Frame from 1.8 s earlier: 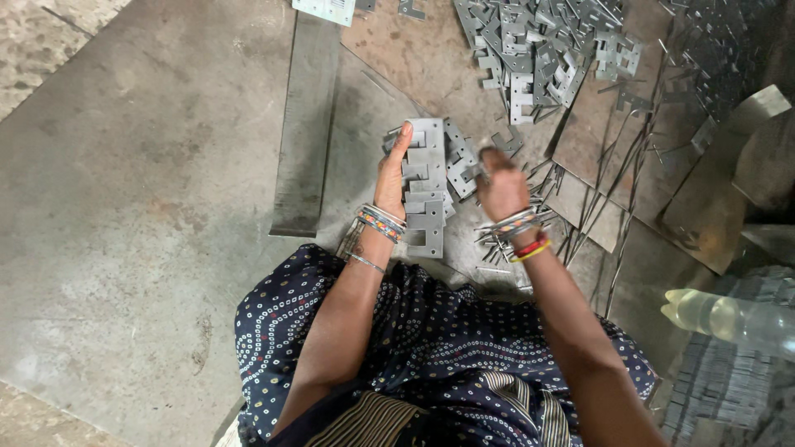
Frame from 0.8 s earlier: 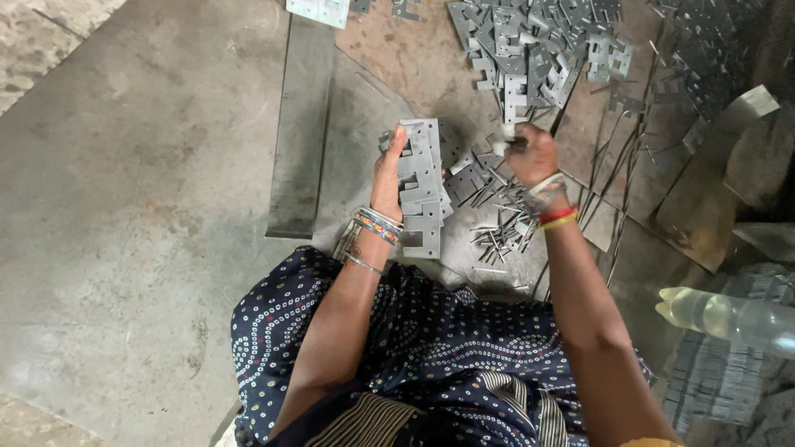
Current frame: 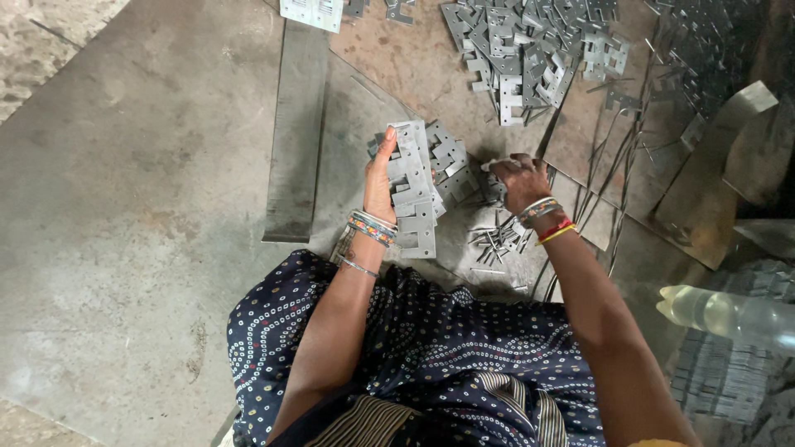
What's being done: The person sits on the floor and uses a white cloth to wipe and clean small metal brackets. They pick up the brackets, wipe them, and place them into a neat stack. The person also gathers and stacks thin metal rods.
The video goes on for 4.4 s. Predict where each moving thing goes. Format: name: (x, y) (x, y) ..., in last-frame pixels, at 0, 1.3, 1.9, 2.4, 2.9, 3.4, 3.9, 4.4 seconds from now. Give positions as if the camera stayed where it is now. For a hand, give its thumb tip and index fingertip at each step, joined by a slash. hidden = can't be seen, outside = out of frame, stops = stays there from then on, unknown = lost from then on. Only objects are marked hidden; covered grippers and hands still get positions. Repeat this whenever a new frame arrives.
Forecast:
stack of E-shaped metal plates: (414, 189) (409, 188) (402, 186) (405, 187) (352, 130) (319, 171) (267, 197) (266, 210)
left hand: (388, 131)/(412, 142) (398, 132)/(413, 140) (405, 141)/(415, 143) (404, 134)/(415, 137) (383, 81)/(370, 74) (339, 192)/(331, 163) (238, 165)/(272, 165) (240, 160)/(278, 156)
right hand: (514, 186)/(496, 165) (501, 173)/(494, 153) (457, 148)/(461, 132) (457, 158)/(441, 156) (419, 176)/(415, 159) (319, 207)/(340, 140) (302, 214)/(304, 148) (301, 221)/(308, 157)

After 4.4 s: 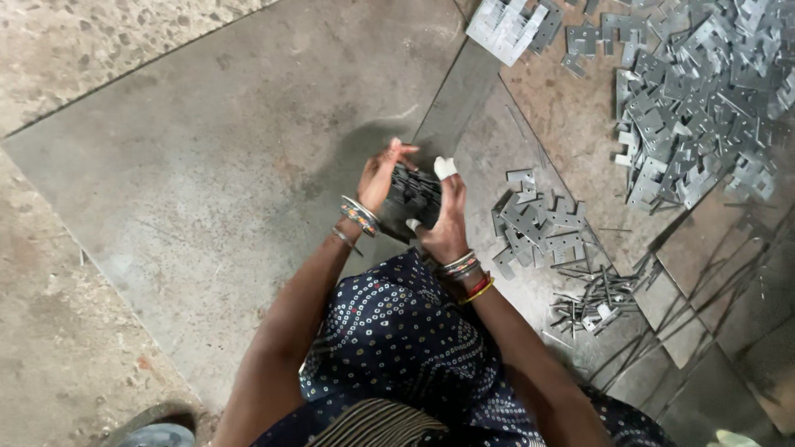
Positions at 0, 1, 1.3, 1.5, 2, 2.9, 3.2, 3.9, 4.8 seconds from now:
stack of E-shaped metal plates: (412, 199) (402, 199) (416, 181) (415, 180) (429, 177) (436, 114) (491, 15) (498, 30) (498, 30)
left hand: (390, 136)/(416, 145) (372, 124)/(410, 116) (381, 123)/(416, 114) (387, 123)/(420, 113) (415, 132)/(419, 133) (431, 182)/(406, 144) (436, 191)/(413, 151) (457, 188)/(446, 156) (520, 214)/(542, 206)
right hand: (411, 213)/(451, 160) (400, 219)/(443, 161) (405, 202)/(465, 150) (400, 204)/(457, 148) (420, 205)/(463, 147) (447, 147)/(456, 104) (481, 52)/(510, 1) (637, 299)/(654, 281) (556, 226)/(573, 195)

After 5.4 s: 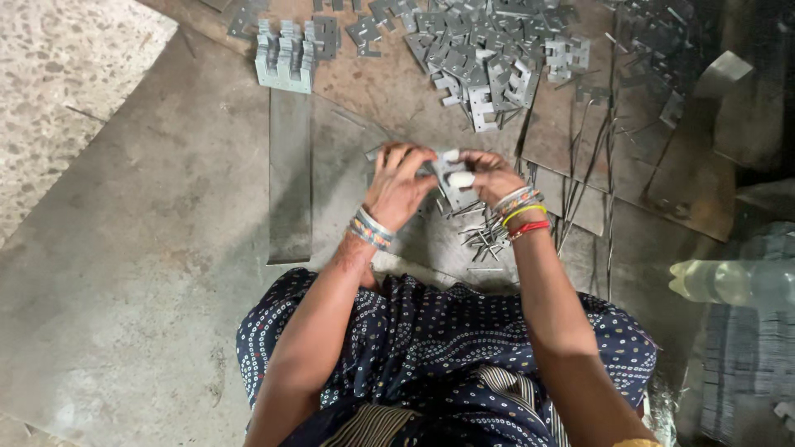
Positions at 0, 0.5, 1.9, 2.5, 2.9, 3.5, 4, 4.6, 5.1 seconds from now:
thin stack of E-shaped metal plates: (452, 181) (435, 178) (376, 179) (359, 168) (363, 169) (350, 163) (381, 171) (377, 173) (374, 175)
left hand: (429, 189)/(432, 185) (413, 172)/(398, 142) (340, 127)/(368, 140) (352, 135)/(352, 132) (350, 131)/(356, 134) (343, 136)/(338, 126) (344, 133)/(385, 137) (353, 134)/(373, 142) (361, 138)/(369, 149)
right hand: (466, 176)/(456, 160) (454, 183)/(447, 159) (426, 160)/(420, 137) (428, 171)/(435, 159) (408, 155)/(416, 141) (423, 157)/(422, 142) (426, 226)/(402, 219) (428, 223)/(408, 212) (433, 200)/(421, 197)

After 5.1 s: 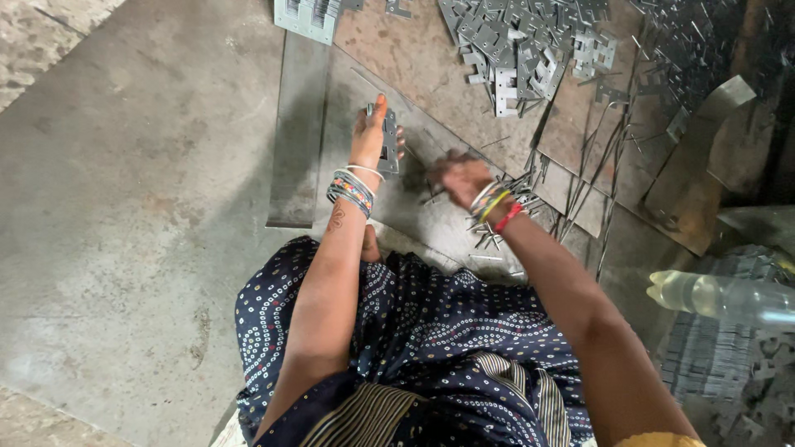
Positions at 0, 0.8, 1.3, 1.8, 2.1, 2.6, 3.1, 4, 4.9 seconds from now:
thin stack of E-shaped metal plates: (386, 140) (398, 140) (399, 142) (373, 132) (370, 130) (371, 132) (377, 135) (374, 189) (374, 184)
left hand: (380, 99)/(383, 113) (373, 98)/(415, 118) (373, 94)/(410, 119) (355, 88)/(387, 100) (361, 84)/(387, 96) (372, 85)/(394, 100) (382, 88)/(397, 99) (380, 157)/(370, 150) (366, 129)/(372, 142)
right hand: (444, 176)/(432, 171) (458, 193)/(446, 167) (461, 153)/(463, 128) (412, 173)/(412, 153) (511, 182)/(527, 166) (514, 176)/(548, 161) (475, 197)/(501, 165) (393, 207)/(404, 181) (398, 203)/(408, 165)

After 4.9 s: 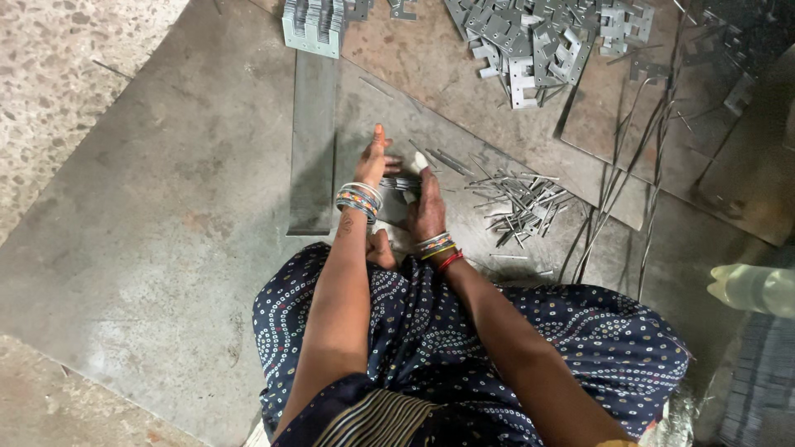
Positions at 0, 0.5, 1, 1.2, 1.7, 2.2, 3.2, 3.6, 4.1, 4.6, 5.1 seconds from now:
thin stack of E-shaped metal plates: (399, 184) (406, 181) (346, 87) (307, 75) (315, 67) stops
pile of short thin metal rods: (524, 205) (524, 205) (524, 205) (524, 205) (524, 205) (524, 205) (528, 198) (502, 166) (477, 170) stops
single E-shaped metal plate: (523, 83) (523, 83) (523, 83) (523, 83) (528, 87) (599, 204) (560, 200) (489, 184) (570, 174) (543, 187) (517, 204)
left hand: (385, 132)/(393, 143) (396, 177)/(408, 163) (342, 94)/(341, 81) (317, 78)/(316, 52) (406, 95)/(400, 42) (489, 250)/(489, 223) (479, 262)/(485, 253) (461, 246)/(468, 208) (469, 267)/(494, 250) (462, 261)/(492, 254) (473, 256)/(489, 234)
right hand: (419, 203)/(427, 165) (420, 202)/(429, 154) (539, 140)/(554, 116) (535, 118)/(555, 100) (534, 104)/(546, 96) (603, 218)/(612, 205) (547, 225)/(563, 206) (491, 205)/(502, 183) (575, 189)/(565, 167) (558, 214)/(550, 188) (525, 223)/(528, 197)

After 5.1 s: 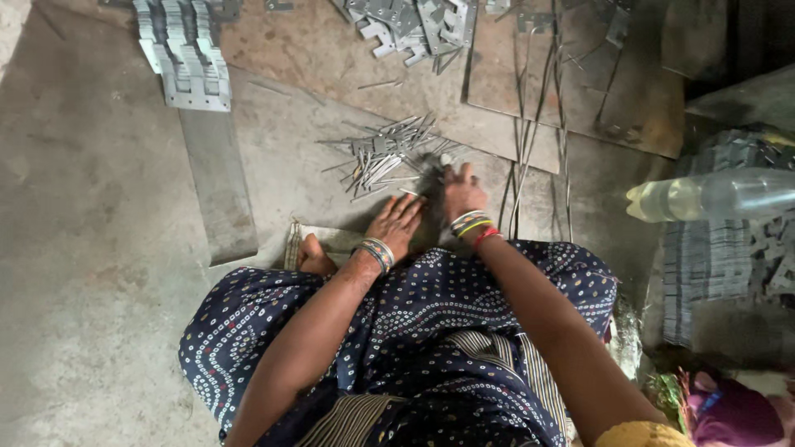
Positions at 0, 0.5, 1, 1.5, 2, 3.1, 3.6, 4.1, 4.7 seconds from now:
pile of short thin metal rods: (388, 154) (388, 154) (388, 154) (379, 158) (371, 157) (361, 155) (357, 156) (345, 155) (349, 157)
single E-shaped metal plate: (435, 174) (438, 148) (434, 111) (421, 133) (406, 150) (404, 169) (393, 158) (383, 150) (325, 120)
left hand: (409, 236)/(419, 210) (422, 231)/(412, 185) (414, 234)/(421, 193) (409, 244)/(408, 198) (407, 246)/(406, 205) (401, 233)/(399, 195) (392, 226)/(384, 184) (336, 189)/(309, 167) (347, 194)/(346, 195)
right hand: (450, 190)/(446, 164) (461, 167)/(447, 141) (455, 132)/(445, 110) (448, 150)/(435, 124) (435, 159)/(418, 137) (419, 183)/(425, 155) (399, 182)/(409, 164) (398, 171)/(398, 144) (347, 136)/(331, 112)

